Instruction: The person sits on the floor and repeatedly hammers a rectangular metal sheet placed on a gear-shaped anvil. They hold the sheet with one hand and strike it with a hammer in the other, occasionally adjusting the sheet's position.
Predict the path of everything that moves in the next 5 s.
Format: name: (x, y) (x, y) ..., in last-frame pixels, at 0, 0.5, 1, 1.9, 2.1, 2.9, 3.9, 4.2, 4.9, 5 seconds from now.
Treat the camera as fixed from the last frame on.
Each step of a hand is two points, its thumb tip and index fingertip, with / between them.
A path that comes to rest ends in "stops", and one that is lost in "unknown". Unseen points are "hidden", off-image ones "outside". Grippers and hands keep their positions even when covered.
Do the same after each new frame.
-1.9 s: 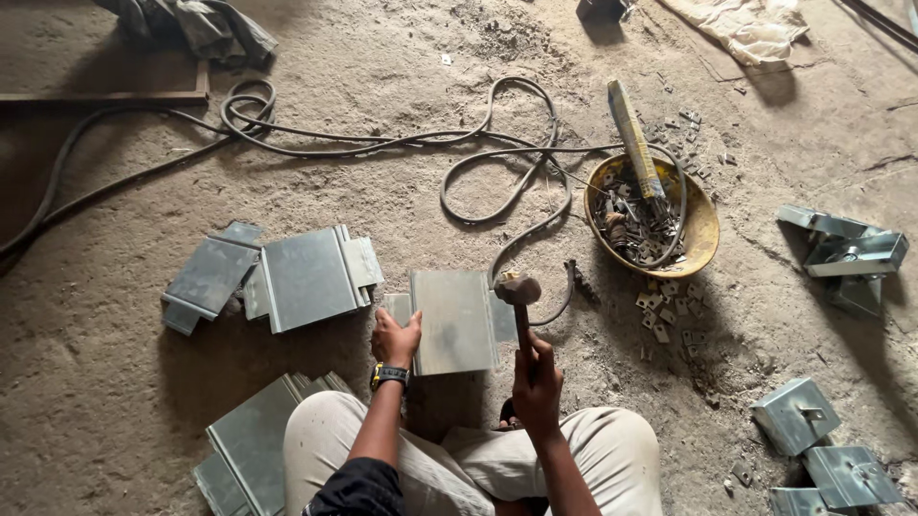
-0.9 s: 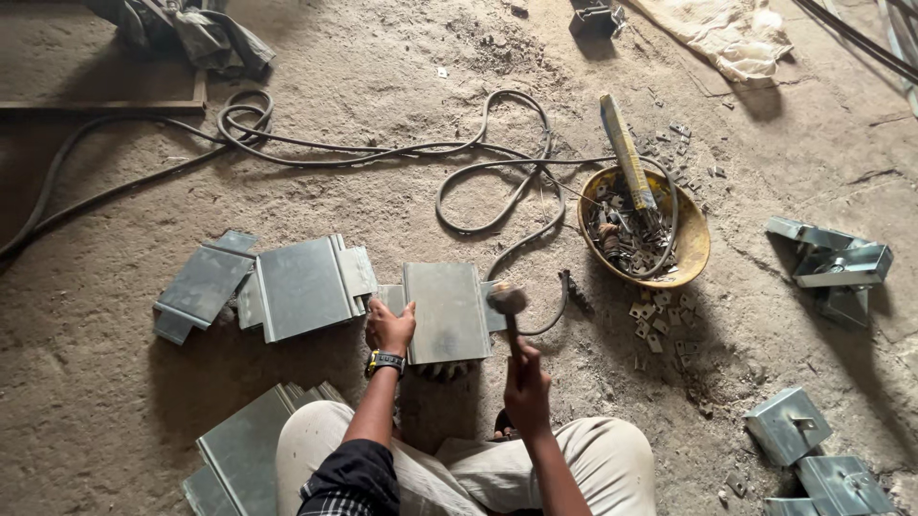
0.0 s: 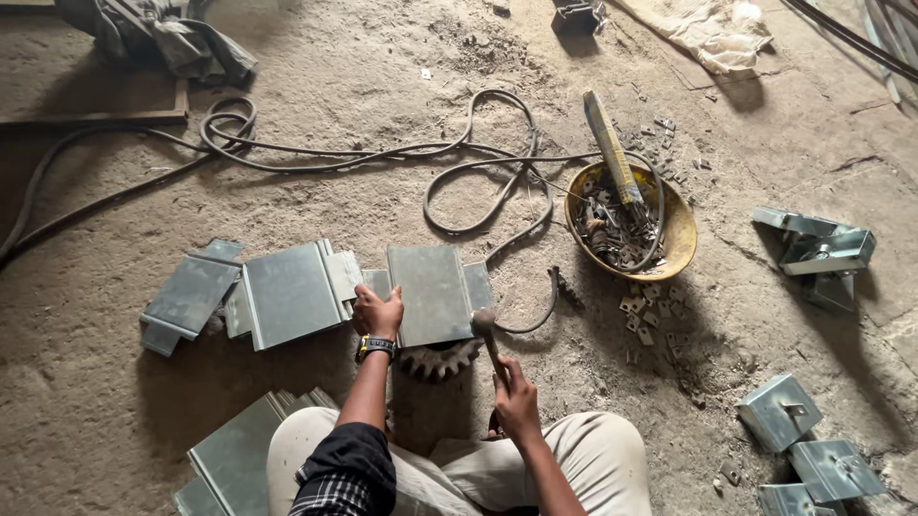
rectangular metal sheet with side tabs: (429, 295) (430, 295) (429, 292) (443, 349) (444, 346) (420, 350) (409, 341) (407, 340) (405, 326) (403, 322)
hammer with wooden handle: (491, 343) (502, 340) (501, 329) (500, 331) (500, 332) (514, 347) (482, 332) (508, 324) (494, 326) (499, 325)
left hand: (399, 289)/(368, 294) (398, 287)/(368, 292) (397, 289)/(366, 292) (409, 340)/(377, 341) (409, 341)/(377, 343) (385, 340)/(354, 340) (376, 333)/(345, 333) (374, 329)/(344, 329) (373, 313)/(339, 311) (373, 313)/(340, 311)
right hand: (503, 379)/(497, 362) (506, 376)/(506, 363) (506, 372)/(503, 360) (505, 370)/(505, 358) (500, 369)/(503, 357) (517, 382)/(520, 368) (495, 361)/(491, 338) (505, 362)/(509, 348) (500, 360)/(496, 345) (503, 365)/(505, 348)

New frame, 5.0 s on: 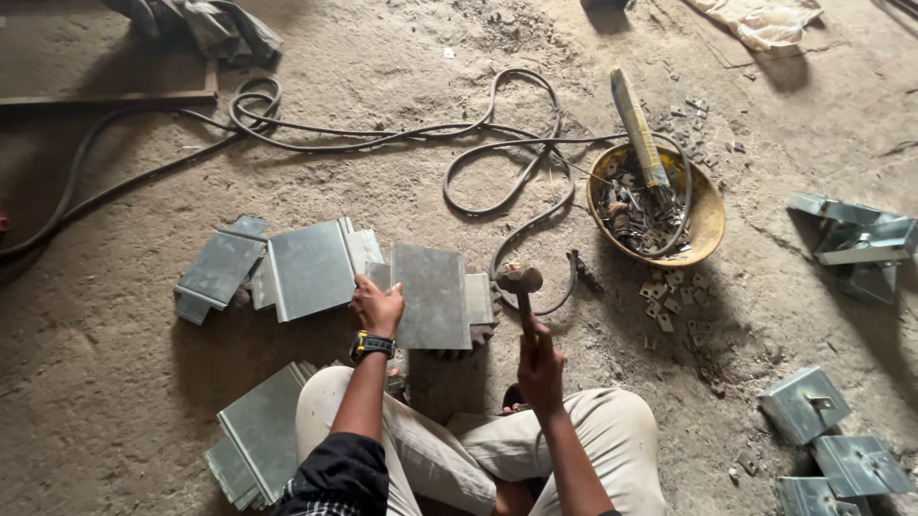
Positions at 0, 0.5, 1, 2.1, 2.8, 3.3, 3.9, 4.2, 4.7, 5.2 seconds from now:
rectangular metal sheet with side tabs: (429, 297) (435, 291) (434, 280) (453, 316) (454, 338) (460, 341) (456, 353) stops
hammer with wooden handle: (522, 301) (519, 311) (512, 323) (548, 303) (554, 310) (526, 315) (606, 304) (579, 316) (723, 314) (540, 284)
left hand: (400, 286)/(369, 284) (404, 279)/(375, 276) (403, 272)/(374, 269) (457, 361)/(458, 368) (421, 299)/(402, 284) (418, 329)/(392, 322) (421, 337)/(385, 321) (418, 337)/(386, 326) (419, 336)/(392, 328) (419, 334)/(393, 328)
right hand: (525, 339)/(527, 323) (522, 346)/(524, 329) (519, 356)/(516, 336) (545, 338)/(545, 332) (553, 342)/(554, 334) (530, 347)/(536, 330) (572, 345)/(581, 329) (537, 332)/(537, 328) (626, 333)/(609, 327) (541, 318)/(533, 339)

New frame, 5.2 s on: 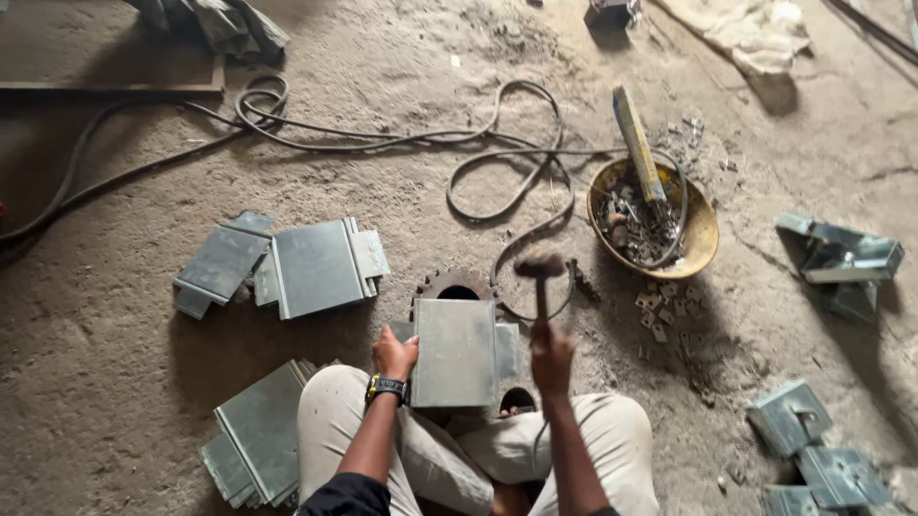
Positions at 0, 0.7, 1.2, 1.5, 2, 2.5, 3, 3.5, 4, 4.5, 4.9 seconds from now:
rectangular metal sheet with side tabs: (455, 353) (454, 351) (455, 351) (454, 353) (457, 347) (456, 340) (454, 347) (455, 347) (454, 336) stops
hammer with wooden handle: (541, 287) (582, 267) (527, 308) (596, 310) (589, 309) (576, 286) (541, 305) (516, 319) (503, 315) (540, 323) (631, 324)
right hand: (541, 320)/(532, 341) (569, 319)/(559, 323) (526, 336)/(522, 347) (554, 341)/(547, 349) (547, 345)/(537, 352) (552, 345)/(545, 351) (536, 349)/(528, 356) (522, 349)/(518, 356) (519, 345)/(515, 351) (528, 353)/(523, 359) (567, 363)/(555, 361)

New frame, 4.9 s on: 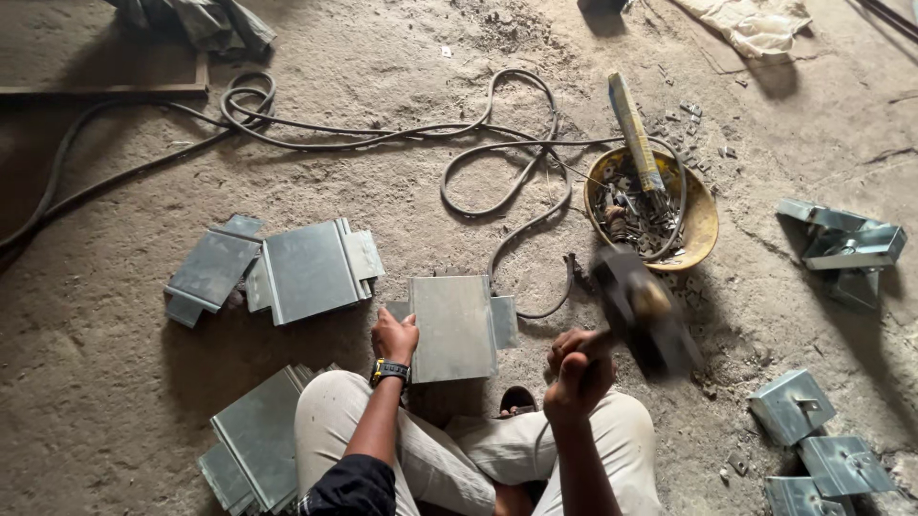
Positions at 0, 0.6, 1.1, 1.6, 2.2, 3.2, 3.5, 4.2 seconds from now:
rectangular metal sheet with side tabs: (452, 328) (455, 326) (450, 320) (446, 316) (449, 309) (447, 297) (449, 292) (444, 281)
hammer with wooden handle: (631, 322) (629, 337) (570, 289) (545, 290) (592, 287) (508, 303) (627, 338) (531, 315)
left hand: (412, 317)/(386, 313) (414, 313)/(391, 311) (408, 309)/(387, 310) (408, 302)/(385, 301) (409, 297)/(386, 294) (406, 282)/(384, 284) (408, 281)/(387, 282) (404, 272)/(382, 274)
right hand: (567, 363)/(554, 360) (565, 361)/(552, 361) (554, 352)/(543, 365) (543, 343)/(532, 360) (567, 349)/(554, 357) (516, 346)/(509, 355) (561, 363)/(550, 364) (530, 352)/(524, 358)

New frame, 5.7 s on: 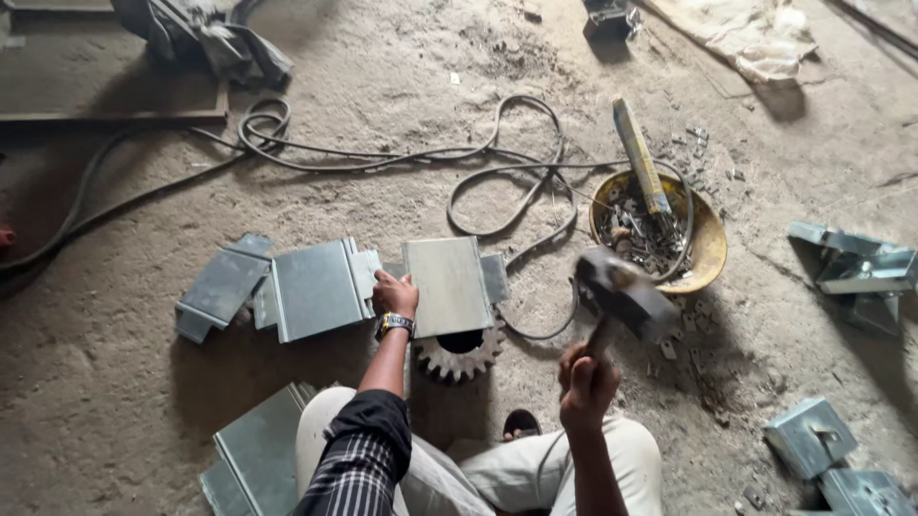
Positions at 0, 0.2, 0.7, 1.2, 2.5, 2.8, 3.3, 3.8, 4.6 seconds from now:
hammer with wooden handle: (615, 308) (545, 323) (571, 326) (532, 309) (529, 317) (528, 315) (521, 321) (512, 318) (530, 317)
right hand: (571, 358)/(562, 361) (535, 364)/(525, 371) (546, 369)/(535, 372) (530, 360)/(523, 375) (532, 358)/(528, 370) (533, 363)/(526, 377) (525, 367)/(521, 382) (528, 364)/(524, 374) (531, 361)/(525, 373)

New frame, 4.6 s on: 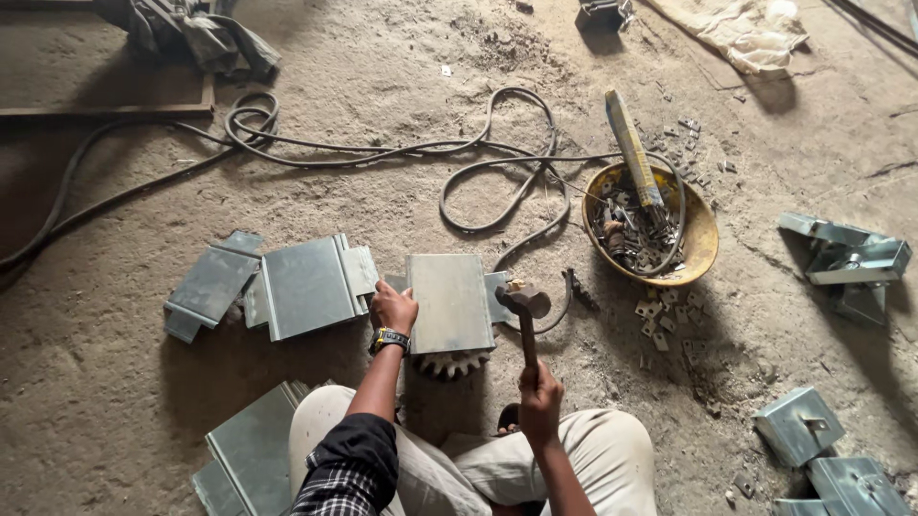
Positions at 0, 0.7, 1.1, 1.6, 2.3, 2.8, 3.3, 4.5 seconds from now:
rectangular metal sheet with side tabs: (449, 302) (450, 303) (452, 309) (450, 311) (452, 315) (454, 321) stops
hammer with wooden handle: (525, 322) (501, 327) (516, 318) (500, 328) (522, 320) (519, 323) (506, 327) (515, 328)
left hand: (409, 288)/(384, 286) (411, 291)/(385, 288) (413, 293)/(386, 288) (414, 296)/(390, 293) (415, 301)/(390, 297) (415, 306)/(392, 301) (416, 308)/(393, 304) (419, 311)/(396, 308)
right hand: (527, 367)/(521, 379) (508, 344)/(512, 314) (514, 344)/(517, 315) (507, 348)/(506, 328) (519, 349)/(523, 325) (512, 352)/(516, 331) (511, 354)/(511, 335) (511, 355)/(515, 341)

